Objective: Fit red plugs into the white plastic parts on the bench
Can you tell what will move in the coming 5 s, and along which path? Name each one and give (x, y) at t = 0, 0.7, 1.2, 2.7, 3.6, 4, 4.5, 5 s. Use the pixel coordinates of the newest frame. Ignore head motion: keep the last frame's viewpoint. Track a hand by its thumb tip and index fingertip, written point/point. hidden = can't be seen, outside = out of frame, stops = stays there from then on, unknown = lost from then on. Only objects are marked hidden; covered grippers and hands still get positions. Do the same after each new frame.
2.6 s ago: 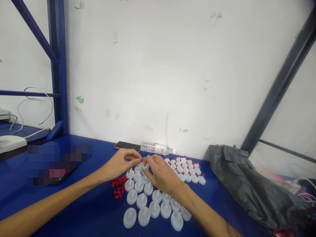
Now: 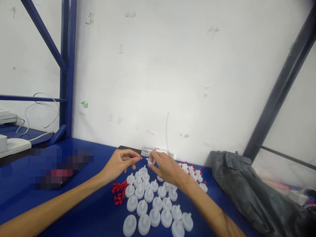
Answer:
white plastic cap with spout: (152, 161) (144, 164) (142, 168) (151, 171) (145, 174) (145, 172) (143, 166) (144, 167)
small red plug: hidden hidden hidden (127, 179) hidden hidden (137, 165) (139, 165)
left hand: (144, 159)/(140, 160) (144, 163)/(146, 162) (145, 166)/(145, 169) (128, 182)/(125, 179) (134, 178)/(130, 174) (142, 172)/(136, 168) (142, 168)/(135, 166) (143, 167)/(140, 168)
right hand: (150, 164)/(149, 164) (142, 168)/(142, 171) (138, 169)/(138, 166) (142, 172)/(140, 170) (144, 178)/(137, 175) (144, 177)/(137, 176) (143, 170)/(141, 172) (144, 171)/(141, 173)

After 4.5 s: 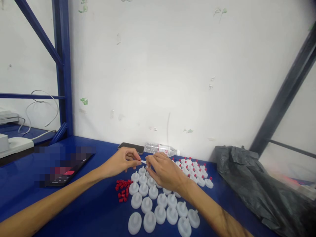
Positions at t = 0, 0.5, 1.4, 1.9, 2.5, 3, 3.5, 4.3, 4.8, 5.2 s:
white plastic cap with spout: (147, 163) (147, 163) (154, 162) (158, 161) hidden hidden hidden hidden hidden hidden
white plastic cap with spout: hidden hidden (150, 174) (150, 174) (143, 170) (149, 165) (148, 165) (148, 163) (144, 165) (145, 167)
left hand: (146, 165)/(139, 163) (146, 164)/(143, 165) (141, 157)/(141, 164) (140, 164)/(143, 168) (131, 178)/(127, 179) (134, 169)/(130, 170) (148, 161)/(143, 163) (142, 161)/(141, 164) (139, 164)/(134, 173) (141, 161)/(137, 170)
right hand: (146, 167)/(145, 168) (147, 168)/(145, 170) (158, 154)/(151, 156) (157, 156)/(159, 166) (143, 171)/(137, 174) (145, 166)/(142, 164) (146, 171)/(141, 168) (144, 167)/(141, 166) (143, 171)/(139, 174) (144, 167)/(141, 173)

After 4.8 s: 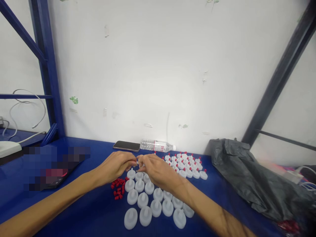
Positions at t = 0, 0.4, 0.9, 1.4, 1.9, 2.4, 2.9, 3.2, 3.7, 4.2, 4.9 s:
white plastic cap with spout: hidden hidden (148, 170) (148, 170) (148, 170) (148, 170) (148, 170) (149, 170) (148, 171) (149, 167) (145, 164)
small red plug: hidden hidden (137, 172) (138, 171) (140, 171) (141, 170) (141, 162) stops
small red plug: hidden hidden hidden hidden hidden hidden hidden hidden (127, 179) (134, 171) (142, 160)
left hand: (135, 161)/(130, 170) (137, 159)/(133, 168) (135, 155)/(135, 160) (134, 163)/(139, 165) (134, 163)/(139, 165) (133, 163)/(138, 167) (132, 163)/(139, 165) (128, 171)/(124, 174) (130, 180)/(124, 180) (125, 174)/(122, 175) (143, 161)/(142, 163)
right hand: (138, 168)/(134, 171) (139, 164)/(136, 170) (149, 162)/(139, 166) (146, 165)/(142, 168) (146, 166)/(140, 165) (146, 166)/(142, 166) (147, 162)/(146, 165) (148, 166)/(148, 169) (146, 174)/(147, 171) (147, 170)/(143, 168) (145, 167)/(141, 164)

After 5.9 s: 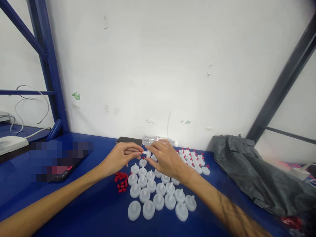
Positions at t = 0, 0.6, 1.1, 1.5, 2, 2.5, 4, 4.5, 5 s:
white plastic cap with spout: (148, 154) (146, 155) (152, 153) (156, 152) (151, 164) stops
white plastic cap with spout: (158, 173) (158, 173) (158, 173) (158, 173) (158, 173) (159, 173) (151, 161) (149, 156) (148, 158)
small red plug: (142, 153) (141, 154) (146, 152) (151, 152) (151, 155) (151, 159) stops
small red plug: hidden hidden hidden hidden hidden (129, 173) (146, 160) (141, 154) (142, 158)
left hand: (144, 153)/(143, 153) (130, 154)/(140, 156) (139, 153)/(142, 155) (141, 156)/(146, 162) (136, 159)/(134, 164) (128, 172)/(129, 174) (145, 160)/(147, 163) (139, 153)/(143, 156) (140, 158)/(136, 166)
right hand: (146, 157)/(141, 150) (142, 159)/(138, 152) (150, 153)/(145, 152) (152, 151)/(149, 152) (151, 158)/(150, 161) (157, 174)/(155, 167) (150, 164)/(145, 161) (145, 161)/(144, 154) (144, 163)/(141, 156)

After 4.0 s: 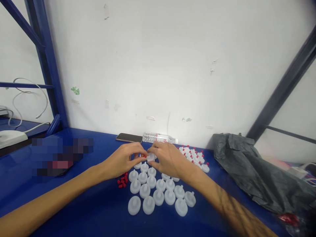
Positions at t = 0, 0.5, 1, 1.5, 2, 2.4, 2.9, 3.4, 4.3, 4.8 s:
white plastic cap with spout: (151, 157) (149, 153) (148, 155) (148, 157) (149, 157) (159, 150) hidden hidden hidden hidden
white plastic cap with spout: hidden hidden hidden hidden hidden (163, 161) (160, 165) (158, 166) (157, 167) hidden
small red plug: (146, 157) (141, 151) (142, 155) (146, 153) (151, 151) (154, 149) hidden hidden hidden hidden
left hand: (145, 157)/(147, 159) (139, 150)/(143, 153) (140, 154)/(137, 162) (140, 154)/(133, 164) (143, 154)/(136, 165) (133, 152)/(130, 159) (126, 168)/(124, 172) (130, 165)/(127, 169) (136, 156)/(140, 160) (135, 156)/(139, 160)
right hand: (150, 160)/(145, 158) (145, 158)/(144, 151) (144, 160)/(142, 153) (141, 163)/(140, 158) (143, 161)/(142, 159) (154, 151)/(151, 151) (159, 161)/(158, 161) (153, 158)/(151, 160) (150, 159)/(148, 165) (150, 160)/(149, 165)

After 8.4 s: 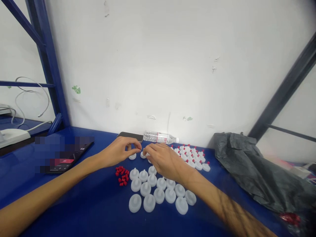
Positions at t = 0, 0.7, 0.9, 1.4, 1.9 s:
white plastic cap with spout: (148, 155) (147, 151) (147, 151) (145, 151) (147, 148)
left hand: (140, 148)/(140, 152) (142, 149)/(144, 152) (142, 149)/(144, 151) (138, 151)/(136, 160) (142, 146)/(143, 151)
right hand: (149, 156)/(141, 158) (147, 152)/(141, 159) (147, 151)/(140, 159) (149, 152)/(141, 166) (146, 151)/(147, 159)

